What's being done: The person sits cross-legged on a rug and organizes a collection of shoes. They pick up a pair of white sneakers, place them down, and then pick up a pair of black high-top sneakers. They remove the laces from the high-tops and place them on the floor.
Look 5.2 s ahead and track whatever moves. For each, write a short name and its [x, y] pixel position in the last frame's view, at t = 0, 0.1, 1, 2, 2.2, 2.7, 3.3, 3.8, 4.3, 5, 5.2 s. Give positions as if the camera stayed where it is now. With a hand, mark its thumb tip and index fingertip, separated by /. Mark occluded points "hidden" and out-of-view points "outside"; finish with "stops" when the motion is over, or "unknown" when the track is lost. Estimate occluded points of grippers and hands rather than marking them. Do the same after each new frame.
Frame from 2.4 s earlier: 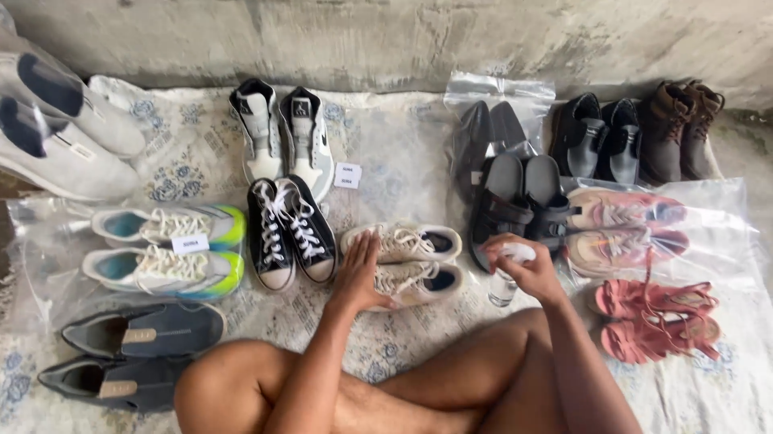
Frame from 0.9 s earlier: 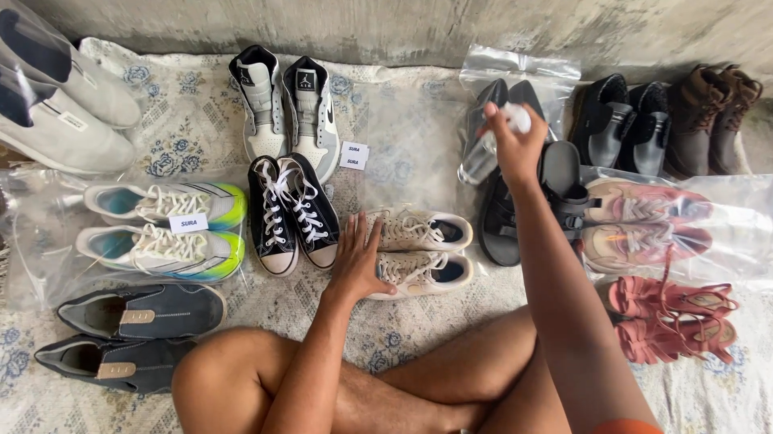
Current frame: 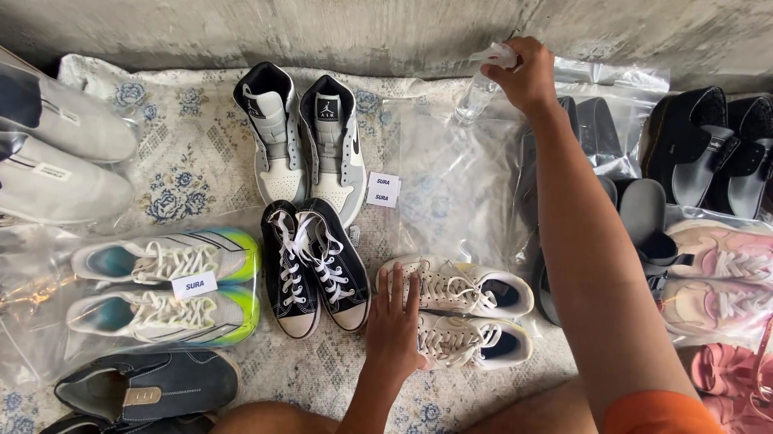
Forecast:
pair of white sneakers: [457, 313] [457, 313] [457, 313] [456, 309] [458, 308] [456, 308] [459, 306] [486, 321] [488, 328] [480, 328] [457, 310]
left hand: [424, 362]/[413, 275] [422, 360]/[414, 274] [465, 370]/[409, 274] [404, 290]/[388, 264] [409, 288]/[389, 262] [400, 288]/[383, 269] [421, 336]/[391, 328] [418, 303]/[403, 285] [482, 353]/[409, 295] [402, 335]/[399, 312] [368, 334]/[366, 305]
right hand: [488, 70]/[502, 48] [488, 72]/[497, 52] [548, 289]/[563, 264] [514, 314]/[530, 274] [517, 314]/[532, 274] [525, 308]/[535, 273] [489, 268]/[481, 231] [563, 303]/[562, 270] [558, 298]/[558, 270] [555, 289]/[552, 262] [535, 257]/[531, 228]

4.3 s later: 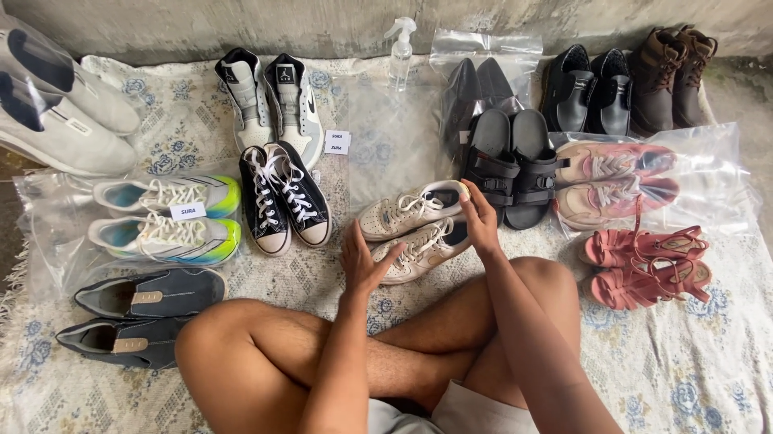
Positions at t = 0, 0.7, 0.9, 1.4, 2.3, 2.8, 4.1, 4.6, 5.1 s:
pair of white sneakers: [417, 231] [409, 228] [382, 203] [178, 108] [175, 122] stops
pair of black canvas sneakers: [284, 198] [284, 198] [284, 198] [284, 198] [284, 198] [284, 198] [280, 209] [286, 211] [288, 224]
left hand: [407, 240]/[357, 218] [349, 237]/[348, 225] [317, 222]/[318, 208] [128, 175]/[126, 161] [155, 156]/[157, 177] [185, 135]/[152, 137] [282, 242]/[249, 220] [287, 233]/[256, 221] [292, 244]/[254, 228]
right hand: [460, 197]/[462, 182] [453, 185]/[452, 171] [427, 153]/[425, 138] [194, 32]/[179, 16] [161, 82]/[143, 66] [174, 93]/[158, 65] [289, 234]/[314, 191] [297, 228]/[322, 197] [300, 236]/[324, 210]

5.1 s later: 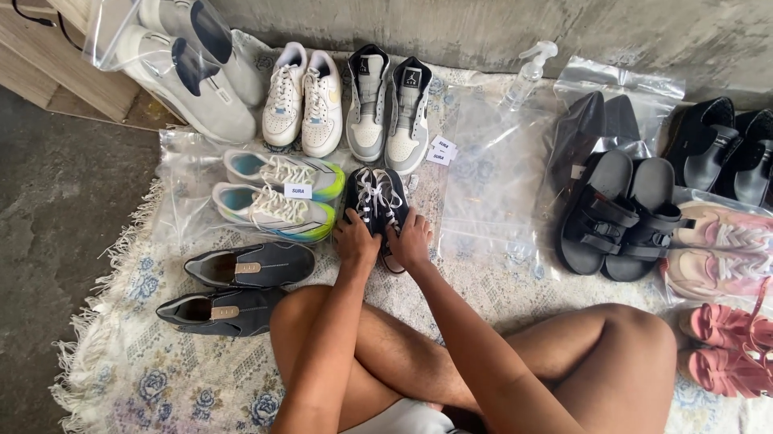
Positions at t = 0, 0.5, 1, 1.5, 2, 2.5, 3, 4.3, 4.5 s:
pair of black canvas sneakers: [376, 213] [374, 216] [373, 217] [377, 219] [363, 222] [355, 223] [360, 225] [375, 223] [375, 223]
small silica gel packets: [412, 184] [412, 184] [412, 184] [412, 184] [412, 184] [399, 185] [423, 185] [426, 191] [427, 192]
left hand: [378, 233]/[347, 212] [379, 227]/[346, 211] [399, 207]/[346, 189] [380, 202]/[368, 203] [359, 202]/[352, 205] [347, 199]/[346, 203] [353, 202]/[347, 208] [374, 151]/[349, 132] [373, 146]/[345, 125]
right hand: [385, 228]/[411, 208] [384, 233]/[408, 209] [388, 238]/[405, 209] [400, 233]/[406, 212] [409, 213]/[406, 200] [361, 200]/[356, 192] [392, 198]/[389, 183] [393, 168]/[408, 141] [395, 170]/[409, 149]

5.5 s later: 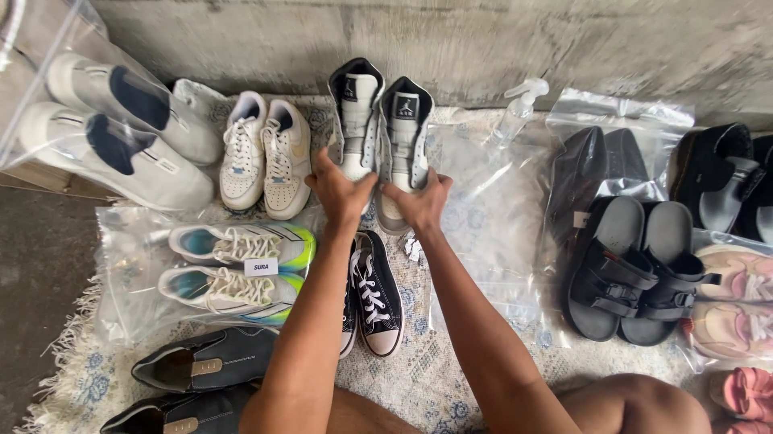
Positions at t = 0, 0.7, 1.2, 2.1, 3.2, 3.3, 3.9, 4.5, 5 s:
grey and white high-top sneaker: [355, 127] [484, 302] [471, 301] [478, 310] [476, 311] [478, 313] [474, 310] [491, 297] [486, 294]
grey and white high-top sneaker: [403, 151] [528, 332] [517, 329] [528, 340] [524, 334] [522, 335] [557, 295] [404, 167] [387, 160]
left hand: [371, 175]/[327, 148] [489, 351]/[447, 308] [481, 349]/[444, 310] [492, 357]/[440, 317] [485, 360]/[445, 316] [484, 361]/[445, 315] [487, 360]/[441, 318] [466, 347]/[447, 324] [490, 349]/[450, 325]
right hand: [379, 188]/[419, 169] [507, 378]/[547, 340] [498, 378]/[549, 334] [493, 369]/[550, 329] [498, 368]/[548, 326] [491, 365]/[547, 327] [513, 330]/[575, 284] [380, 197]/[422, 156] [369, 187]/[410, 156]

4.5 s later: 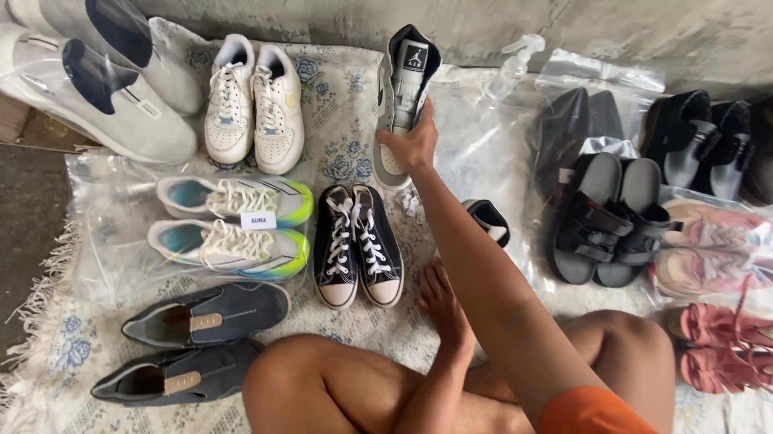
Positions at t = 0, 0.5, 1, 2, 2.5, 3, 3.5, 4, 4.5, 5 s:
grey and white high-top sneaker: [483, 229] [477, 232] [467, 241] [516, 278] [521, 244] [482, 263] [471, 268] [482, 273] [490, 281] [483, 279]
grey and white high-top sneaker: [402, 105] [379, 105] [385, 117] stops
left hand: [455, 281]/[439, 258] [475, 284]/[439, 263] [482, 298]/[439, 256] [531, 333]/[504, 264] [448, 264]/[443, 238] [412, 243]/[401, 240] [421, 249]/[408, 239] [468, 273]/[427, 233] [499, 292]/[470, 291] [434, 284]/[428, 290]
right hand: [377, 134]/[421, 96] [361, 131]/[402, 103] [518, 268]/[516, 261] [559, 248]/[532, 228] [579, 253]/[574, 244] [515, 284]/[528, 258] [507, 307]/[531, 249] [503, 307]/[525, 255] [501, 309]/[527, 263] [501, 306]/[523, 257]

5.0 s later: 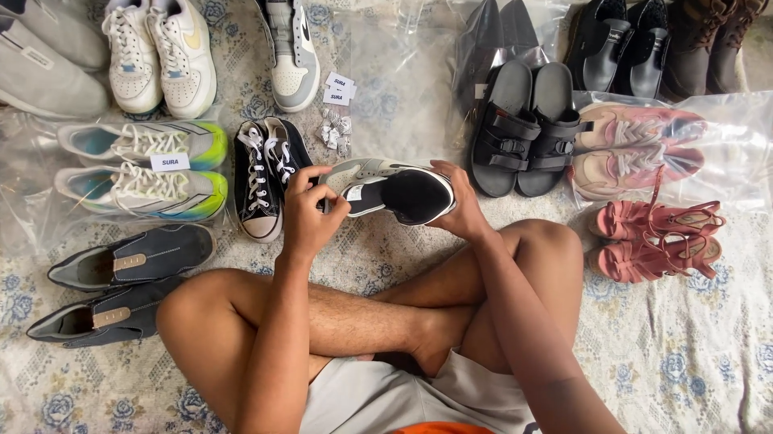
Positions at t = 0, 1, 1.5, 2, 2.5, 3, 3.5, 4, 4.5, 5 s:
black shoelace: hidden hidden hidden hidden [399, 170] [364, 241] [360, 254] [374, 253] [374, 253] hidden
left hand: [341, 201]/[335, 207] [340, 180]/[338, 181] [330, 176]/[326, 174] [326, 175]/[323, 173] [330, 173]/[326, 172] [333, 172]/[325, 167] [347, 182]/[344, 161] [387, 205]/[388, 209] [382, 197]/[384, 204] [401, 212]/[373, 192]
right hand: [416, 220]/[432, 169] [431, 222]/[450, 151] [413, 204]/[388, 195] [410, 195]/[411, 201] [417, 187]/[414, 182] [373, 247]/[372, 248] [378, 255]/[369, 245] [425, 228]/[420, 222] [429, 199]/[434, 175] [420, 194]/[417, 196]

